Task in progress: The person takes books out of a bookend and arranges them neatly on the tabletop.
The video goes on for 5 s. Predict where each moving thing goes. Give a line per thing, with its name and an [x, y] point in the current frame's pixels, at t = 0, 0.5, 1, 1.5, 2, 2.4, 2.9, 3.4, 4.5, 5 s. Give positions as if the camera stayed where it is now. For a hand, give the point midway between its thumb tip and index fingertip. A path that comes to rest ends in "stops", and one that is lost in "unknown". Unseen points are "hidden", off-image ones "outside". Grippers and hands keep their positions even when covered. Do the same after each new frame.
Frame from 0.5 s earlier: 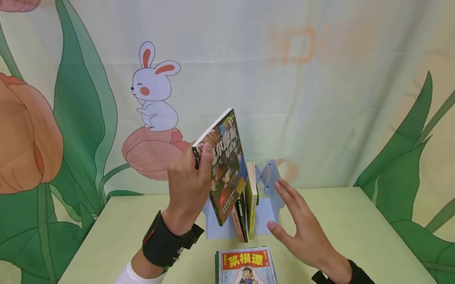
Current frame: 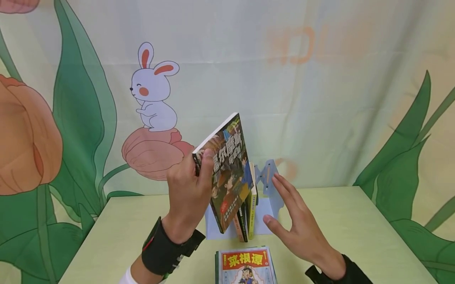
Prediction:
dark illustrated Sherlock Holmes book: [227, 171] [230, 177] [233, 181] [235, 183] [241, 191] [243, 198] [245, 204] [246, 205] [248, 211] [252, 208]
left hand: [204, 161] [210, 163] [210, 167] [209, 172] [212, 176] [215, 180] [215, 181] [216, 179] [213, 180] [211, 184]
right hand: [260, 192] [260, 191] [259, 190] [259, 190] [262, 188] [265, 188] [266, 190] [268, 192] [273, 196] [277, 197]

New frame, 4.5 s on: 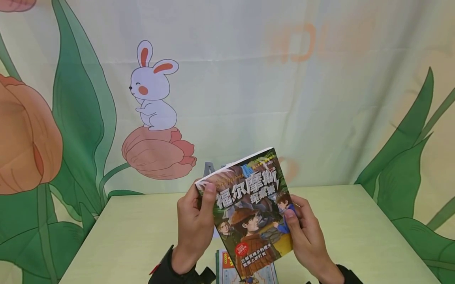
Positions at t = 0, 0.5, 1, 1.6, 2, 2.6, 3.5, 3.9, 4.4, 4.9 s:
dark illustrated Sherlock Holmes book: [249, 211] [253, 209] [255, 208] [254, 207] [252, 210] [255, 225] [254, 239] [254, 242] [252, 244] [252, 246]
left hand: [214, 180] [211, 184] [213, 199] [218, 202] [216, 202] [217, 209] [219, 218] stops
right hand: [274, 196] [278, 197] [281, 198] [281, 197] [276, 198] [274, 204] [271, 210] [269, 212] stops

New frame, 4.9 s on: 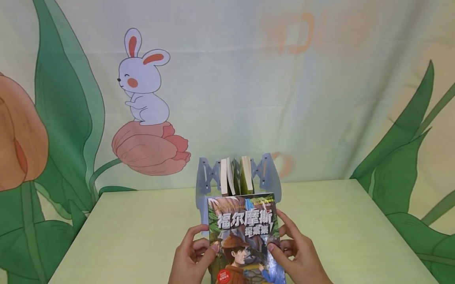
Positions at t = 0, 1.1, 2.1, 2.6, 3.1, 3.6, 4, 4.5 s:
dark illustrated Sherlock Holmes book: [245, 248] [246, 257] [244, 269] stops
left hand: [212, 225] [213, 230] [214, 241] [214, 248] [214, 255] [214, 257] [211, 244] [215, 239]
right hand: [261, 216] [257, 225] [254, 239] [254, 245] [254, 251] [255, 255] [258, 244] [255, 240]

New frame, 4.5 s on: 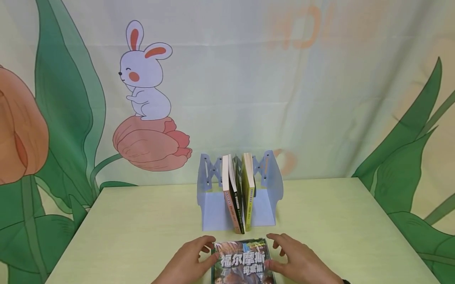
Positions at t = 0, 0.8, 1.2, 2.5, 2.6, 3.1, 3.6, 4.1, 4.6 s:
left hand: [215, 236] [223, 231] [224, 226] [219, 194] [219, 191] [220, 185] [222, 182] [222, 180] [225, 178]
right hand: [256, 238] [248, 236] [246, 233] [247, 225] stops

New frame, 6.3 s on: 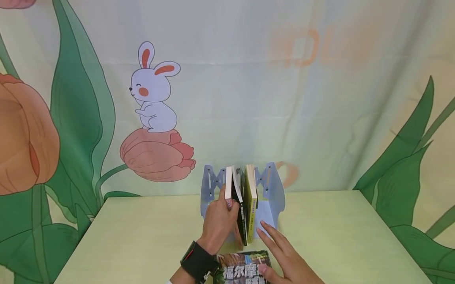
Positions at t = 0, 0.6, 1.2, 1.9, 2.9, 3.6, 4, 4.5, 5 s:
peach and white paperback with tree picture: [230, 198] [229, 194] [227, 189] [226, 182] [227, 174] [226, 169] [224, 164] [222, 162] [221, 158]
left hand: [224, 186] [223, 181] [221, 175] [220, 169] [219, 160] [217, 156] [214, 153] [211, 151] [209, 150]
right hand: [251, 233] [250, 233] [249, 230] [250, 229] [255, 223] [254, 218] [254, 217] [253, 214] [254, 209]

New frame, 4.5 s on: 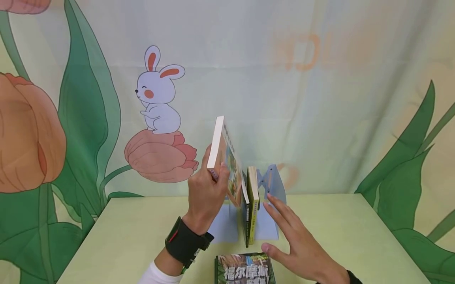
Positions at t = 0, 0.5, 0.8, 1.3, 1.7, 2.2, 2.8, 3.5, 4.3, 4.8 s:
peach and white paperback with tree picture: [225, 163] [224, 159] [223, 157] [224, 156] [225, 154] [227, 155] [231, 163] [238, 178] [242, 197] [244, 208]
left hand: [215, 152] [213, 151] [212, 151] [210, 151] [211, 151] [212, 154] [213, 159] [219, 173] [219, 180] [217, 181]
right hand: [256, 214] [256, 210] [257, 209] [258, 207] [260, 205] [265, 195] [267, 186] [268, 185] [268, 186] [265, 188]

